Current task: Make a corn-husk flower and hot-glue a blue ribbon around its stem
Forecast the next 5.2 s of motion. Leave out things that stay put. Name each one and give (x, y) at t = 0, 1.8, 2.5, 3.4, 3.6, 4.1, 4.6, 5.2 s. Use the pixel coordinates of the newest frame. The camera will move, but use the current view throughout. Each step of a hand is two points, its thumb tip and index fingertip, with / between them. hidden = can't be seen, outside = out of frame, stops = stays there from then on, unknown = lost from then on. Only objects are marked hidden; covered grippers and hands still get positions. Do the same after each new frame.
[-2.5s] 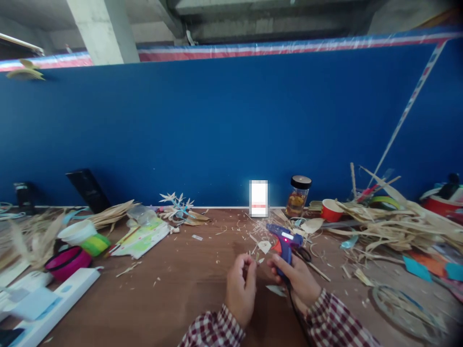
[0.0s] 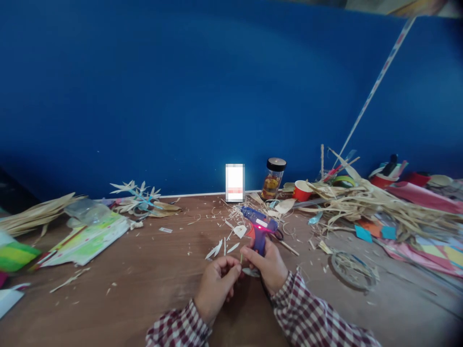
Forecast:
blue hot glue gun: (260, 227) (300, 205) (297, 207) (295, 209) (296, 210) (287, 213) (283, 214) (274, 218)
two-pointed corn-husk petal piece: (250, 273) (250, 273) (250, 273) (251, 252) (245, 250) (236, 249) (220, 243) (214, 242)
thin corn-husk stem strip: (241, 260) hidden (260, 287) stops
right hand: (244, 248)/(251, 246) (295, 216)/(290, 215) (292, 217)/(288, 220) (291, 217)/(291, 226) (291, 218)/(287, 221) (281, 222)/(275, 223) (278, 224)/(269, 220) (269, 230)/(259, 228)

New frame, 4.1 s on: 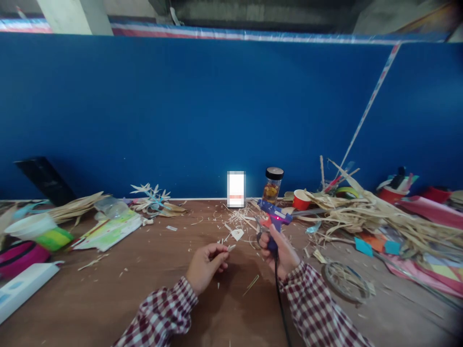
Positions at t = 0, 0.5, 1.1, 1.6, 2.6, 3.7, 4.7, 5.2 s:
blue hot glue gun: (276, 217) (273, 218) (265, 221) (259, 224) (250, 233) (247, 237) (243, 244) (249, 234)
two-pointed corn-husk petal piece: (230, 249) (216, 241) (211, 240) (211, 240) (230, 256) (229, 264) (207, 234) (231, 252)
left hand: (228, 252)/(229, 251) (217, 244)/(215, 248) (213, 247)/(212, 250) (213, 250)/(212, 250) (218, 258)/(223, 255) (225, 269)/(223, 274) (203, 241)/(203, 245) (224, 259)/(223, 267)
right hand: (271, 225)/(266, 226) (267, 227)/(261, 223) (259, 232)/(252, 230) (252, 236)/(248, 236) (234, 252)/(240, 247) (234, 257)/(237, 256) (238, 254)/(231, 252) (232, 253)/(237, 245)

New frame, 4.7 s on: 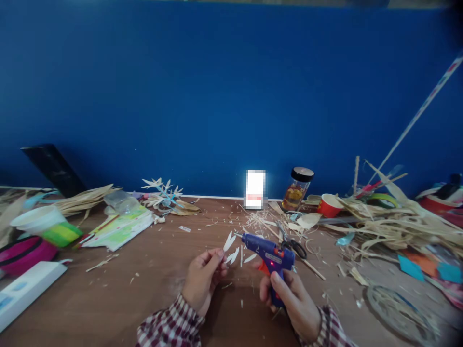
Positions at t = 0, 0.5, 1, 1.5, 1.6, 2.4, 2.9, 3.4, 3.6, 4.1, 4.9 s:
blue hot glue gun: (274, 259) (279, 245) (277, 247) (280, 253) (274, 261) (264, 270) (270, 268) (291, 247) (282, 253) (269, 266) (267, 266)
two-pointed corn-husk petal piece: (229, 242) (258, 267) (260, 274) (226, 243) (223, 239) (225, 240) (222, 237) (226, 241) stops
left hand: (225, 251)/(224, 253) (250, 274)/(250, 284) (256, 286)/(252, 290) (228, 255)/(228, 258) (224, 251)/(224, 255) (223, 251)/(226, 256) (221, 249)/(222, 252) (225, 252)/(225, 255) stops
right hand: (272, 273)/(258, 266) (261, 268)/(263, 257) (260, 272)/(263, 254) (280, 262)/(262, 258) (275, 271)/(257, 265) (266, 281)/(254, 264) (272, 278)/(255, 275) (299, 256)/(274, 255) (288, 261)/(267, 263) (272, 274)/(256, 277) (271, 275)/(258, 285)

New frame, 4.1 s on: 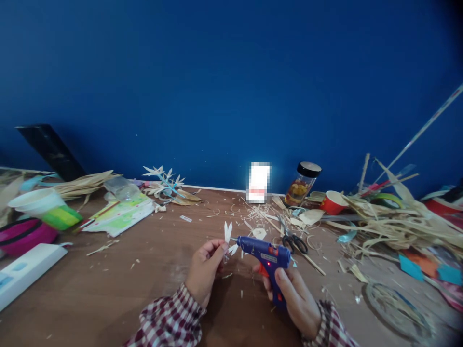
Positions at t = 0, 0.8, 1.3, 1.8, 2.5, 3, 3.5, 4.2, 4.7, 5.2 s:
blue hot glue gun: (271, 259) (270, 259) (270, 259) (269, 260) (268, 261) (268, 263) (272, 257) (288, 256) (274, 249) (269, 252)
right hand: (275, 267)/(258, 270) (274, 268)/(259, 277) (273, 268)/(261, 280) (272, 270)/(261, 282) (271, 271)/(262, 283) (269, 274)/(262, 284) (276, 265)/(261, 275) (291, 275)/(270, 262) (282, 256)/(264, 270) (277, 260)/(265, 276)

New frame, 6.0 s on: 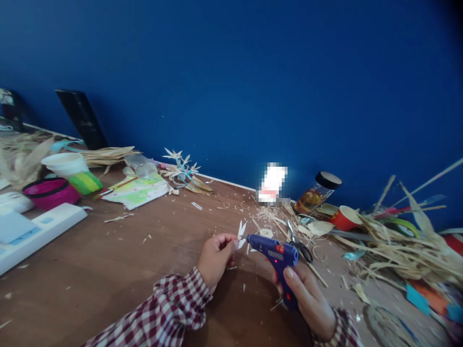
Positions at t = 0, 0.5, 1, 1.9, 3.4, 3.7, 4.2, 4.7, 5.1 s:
blue hot glue gun: (279, 255) (280, 256) (278, 258) (279, 258) (287, 260) (339, 273) (408, 332) (405, 327) (405, 327)
thin corn-husk stem strip: (277, 305) (277, 305) (277, 305) (277, 305) (277, 305) (277, 305) (277, 305) (277, 305) (273, 294)
right hand: (285, 267)/(274, 280) (285, 268)/(276, 281) (283, 269)/(274, 285) (283, 269)/(274, 285) (294, 271)/(279, 282) (344, 291)/(338, 281) outside/(424, 342) (305, 309)/(296, 303) (290, 290)/(286, 292)

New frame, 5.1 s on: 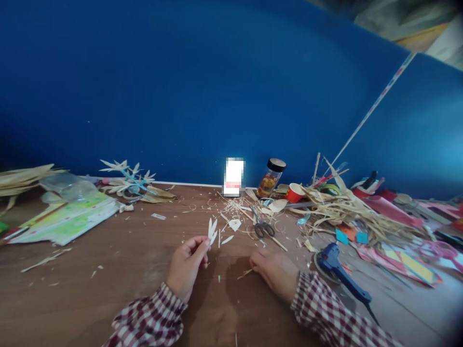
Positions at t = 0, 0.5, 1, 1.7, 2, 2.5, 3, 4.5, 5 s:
two-pointed corn-husk petal piece: (212, 229) (218, 236) (219, 237) (220, 239) (223, 240) (223, 251) (221, 242) (221, 243) (222, 247)
thin corn-husk stem strip: (246, 274) (221, 256) (224, 248) (222, 257) (222, 255) (221, 257) (219, 252) (218, 256) (218, 256)
left hand: (211, 241)/(210, 242) (219, 244)/(216, 249) (219, 245)/(215, 249) (221, 247)/(218, 250) (224, 249)/(221, 253) (225, 251)/(220, 255) (221, 247)/(219, 250) (222, 251)/(221, 250) (223, 251)/(221, 251)
right hand: (257, 265)/(255, 269) (229, 247)/(224, 251) (233, 239)/(230, 243) (230, 245)/(226, 248) (229, 245)/(227, 248) (228, 247)/(225, 249) (229, 243)/(224, 243) (230, 242)/(224, 247) (229, 243)/(225, 248)

